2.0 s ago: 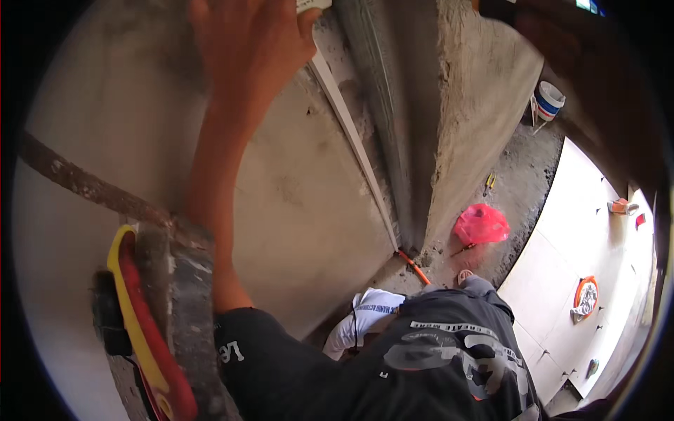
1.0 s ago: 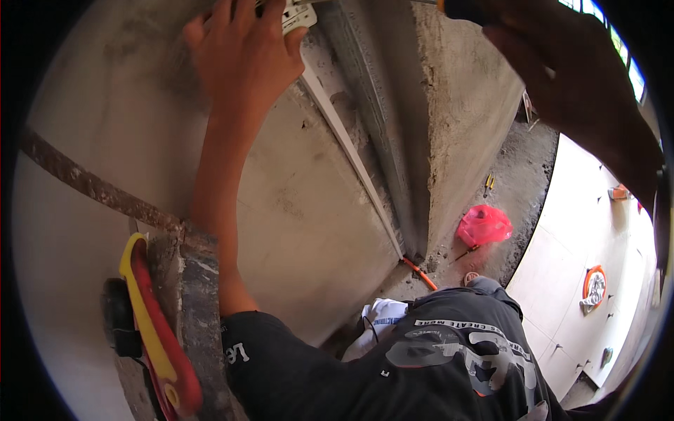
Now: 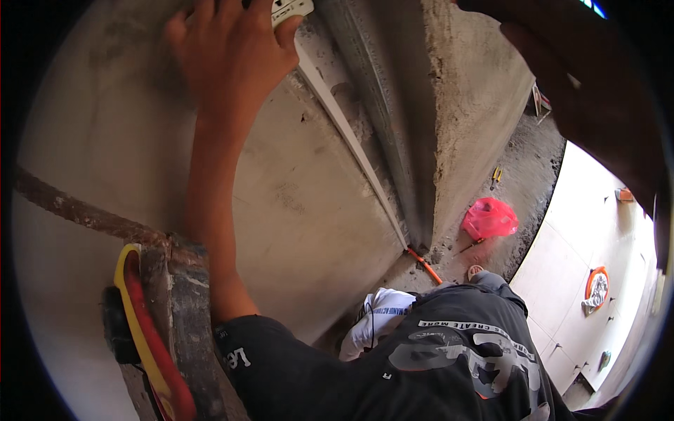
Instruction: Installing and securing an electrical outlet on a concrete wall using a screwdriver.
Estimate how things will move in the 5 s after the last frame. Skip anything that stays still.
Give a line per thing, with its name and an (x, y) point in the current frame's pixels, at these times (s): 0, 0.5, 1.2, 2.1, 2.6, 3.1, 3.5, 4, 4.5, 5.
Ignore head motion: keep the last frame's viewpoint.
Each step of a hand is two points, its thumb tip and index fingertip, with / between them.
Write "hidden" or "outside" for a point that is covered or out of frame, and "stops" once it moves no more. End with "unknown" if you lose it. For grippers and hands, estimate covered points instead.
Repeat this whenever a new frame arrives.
black and orange screwdriver: (463, 3) (542, 115) (518, 228) (511, 238) (510, 244) (513, 244) (513, 245) (514, 246) (514, 248) (532, 203)
left hand: (303, 9)/outside (313, 12)/outside (307, 29)/outside (448, 296)/(443, 294) (461, 291)/(459, 293) (466, 292)/(463, 294) (466, 294)/(464, 296) (456, 278)/(444, 275) (489, 206)/(466, 189) (437, 186)/(416, 173)
right hand: (437, 60)/outside (584, 170)/(583, 139) (527, 231)/(521, 225) (515, 238)/(513, 236) (510, 245)/(515, 245) (512, 246)/(517, 246) (500, 248)/(506, 248) (489, 261)/(493, 260) (512, 254)/(515, 251) (542, 211)/(540, 202)

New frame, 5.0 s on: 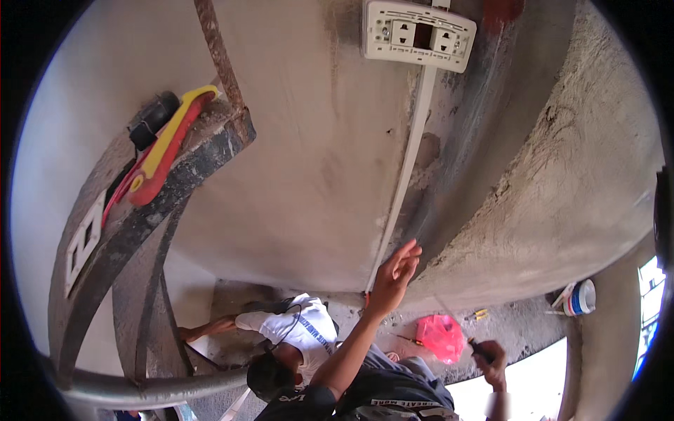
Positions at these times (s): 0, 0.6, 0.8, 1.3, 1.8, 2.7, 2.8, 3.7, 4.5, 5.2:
black and orange screwdriver: (473, 344) (483, 294) (489, 256) (513, 183) (506, 165) (496, 159) (509, 168) (489, 152) (488, 153) (507, 143)
left hand: (415, 262)/(411, 241) (430, 198)/(448, 180) (418, 134)/(445, 121) (404, 52)/(442, 46) (405, 52)/(436, 43) (422, 53)/(420, 44) (417, 47)/(428, 42) (406, 56)/(419, 45) (419, 66)/(426, 53) (422, 52)/(433, 45)
right hand: (474, 356)/(478, 349) (486, 331)/(502, 307) (497, 303)/(511, 273) (532, 270)/(543, 202) (527, 248)/(531, 177) (526, 261)/(515, 202) (527, 257)/(530, 220) (518, 198)/(522, 246) (521, 231)/(497, 212) (484, 250)/(508, 185)

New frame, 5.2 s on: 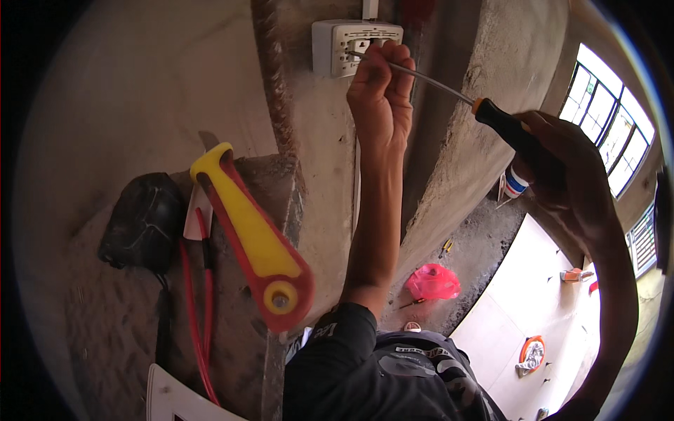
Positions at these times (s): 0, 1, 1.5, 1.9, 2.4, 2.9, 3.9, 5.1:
black and orange screwdriver: (481, 108) (465, 110) (461, 119) (465, 113) (473, 101) (453, 102) (458, 105) (464, 112)
left hand: (379, 59)/(383, 50) (361, 54)/(372, 49) (345, 57)/(358, 56) (367, 65)/(375, 61) (383, 62)/(388, 51) (365, 58)/(370, 53) (358, 56)/(372, 50) (363, 59)/(376, 54)
right hand: (501, 170)/(502, 131) (504, 165)/(515, 123) (501, 162)/(510, 144) (508, 157)/(511, 131) (520, 126)/(518, 124) (506, 146)/(508, 119) (512, 149)/(512, 121) (507, 161)/(513, 138)

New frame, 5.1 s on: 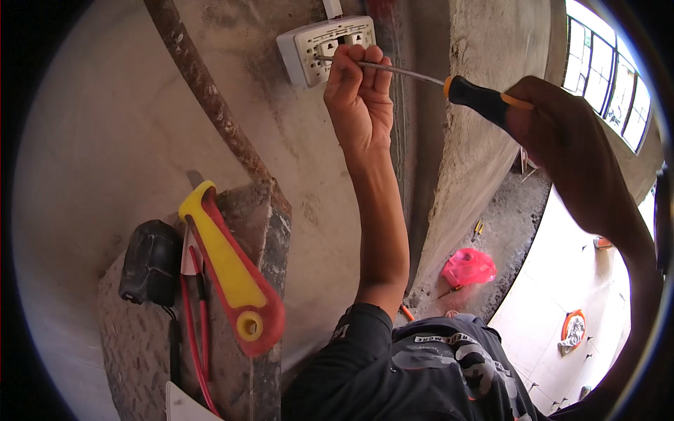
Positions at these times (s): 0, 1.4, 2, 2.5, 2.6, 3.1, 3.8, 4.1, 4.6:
black and orange screwdriver: (453, 88) (451, 70) (453, 63) (446, 73) (457, 69) (458, 67) (457, 80) (453, 70) (446, 78)
left hand: (337, 57)/(350, 49) (340, 51)/(353, 45) (340, 52)/(351, 46) (335, 53)/(341, 46) (339, 51)/(350, 42) (340, 45)/(356, 42) (339, 49)/(345, 38) (335, 52)/(343, 45) (329, 67)/(332, 58)
right hand: (510, 133)/(513, 106) (507, 112)/(504, 99) (515, 100)/(504, 75) (516, 113)/(507, 73) (523, 116)/(509, 73) (523, 121)/(523, 90) (506, 112)/(507, 75) (497, 109)/(488, 60) (509, 121)/(515, 116)

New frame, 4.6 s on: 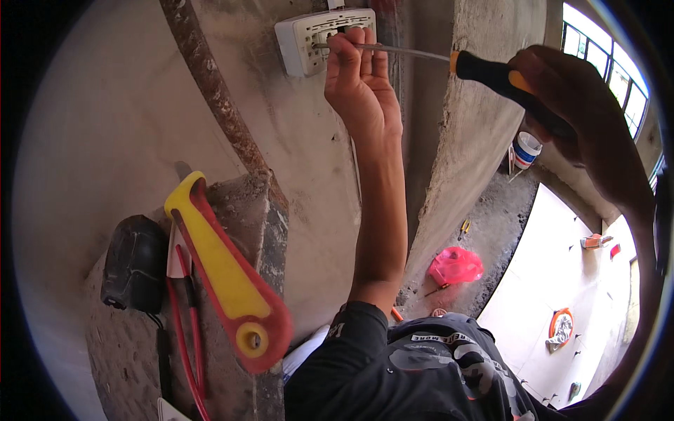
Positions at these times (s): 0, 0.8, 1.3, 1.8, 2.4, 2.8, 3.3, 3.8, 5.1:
black and orange screwdriver: (459, 63) (459, 58) (555, 127) (489, 251) (482, 249) (476, 252) (472, 257) (480, 277) (485, 295)
left hand: (336, 47)/(338, 39) (336, 34)/(350, 31) (374, 63)/(349, 28) (318, 57)/(315, 6) (302, 75)/(291, 8) (305, 76)/(289, 15) (309, 81)/(280, 21) (391, 334)/(386, 339) (430, 356)/(424, 358)
right hand: (520, 106)/(524, 103) (523, 103)/(507, 54) (574, 162)/(567, 138) (507, 255)/(503, 244) (491, 250)/(485, 245) (485, 250)/(483, 249) (480, 253)/(479, 252) (481, 278)/(481, 278) (489, 295)/(489, 294)

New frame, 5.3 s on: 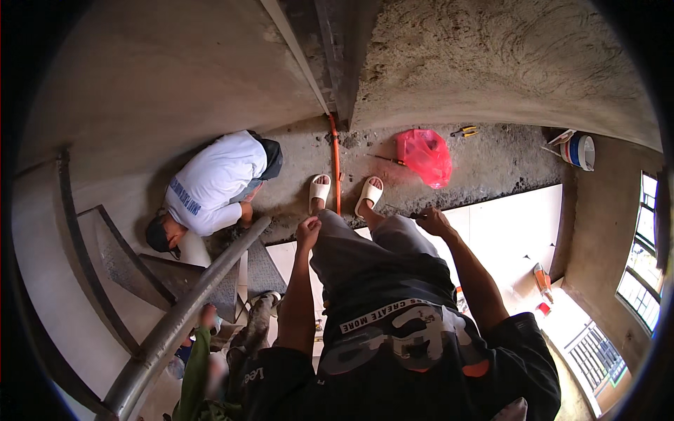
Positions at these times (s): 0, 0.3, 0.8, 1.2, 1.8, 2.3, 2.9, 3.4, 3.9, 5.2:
black and orange screwdriver: (415, 216) (420, 229) (443, 184) hidden hidden hidden hidden hidden hidden hidden
left hand: (320, 222)/(317, 218) (336, 211)/(333, 211) (368, 124)/(381, 114) unknown
right hand: (418, 221)/(420, 218) (422, 229)/(426, 211) (452, 216)/(460, 191) unknown

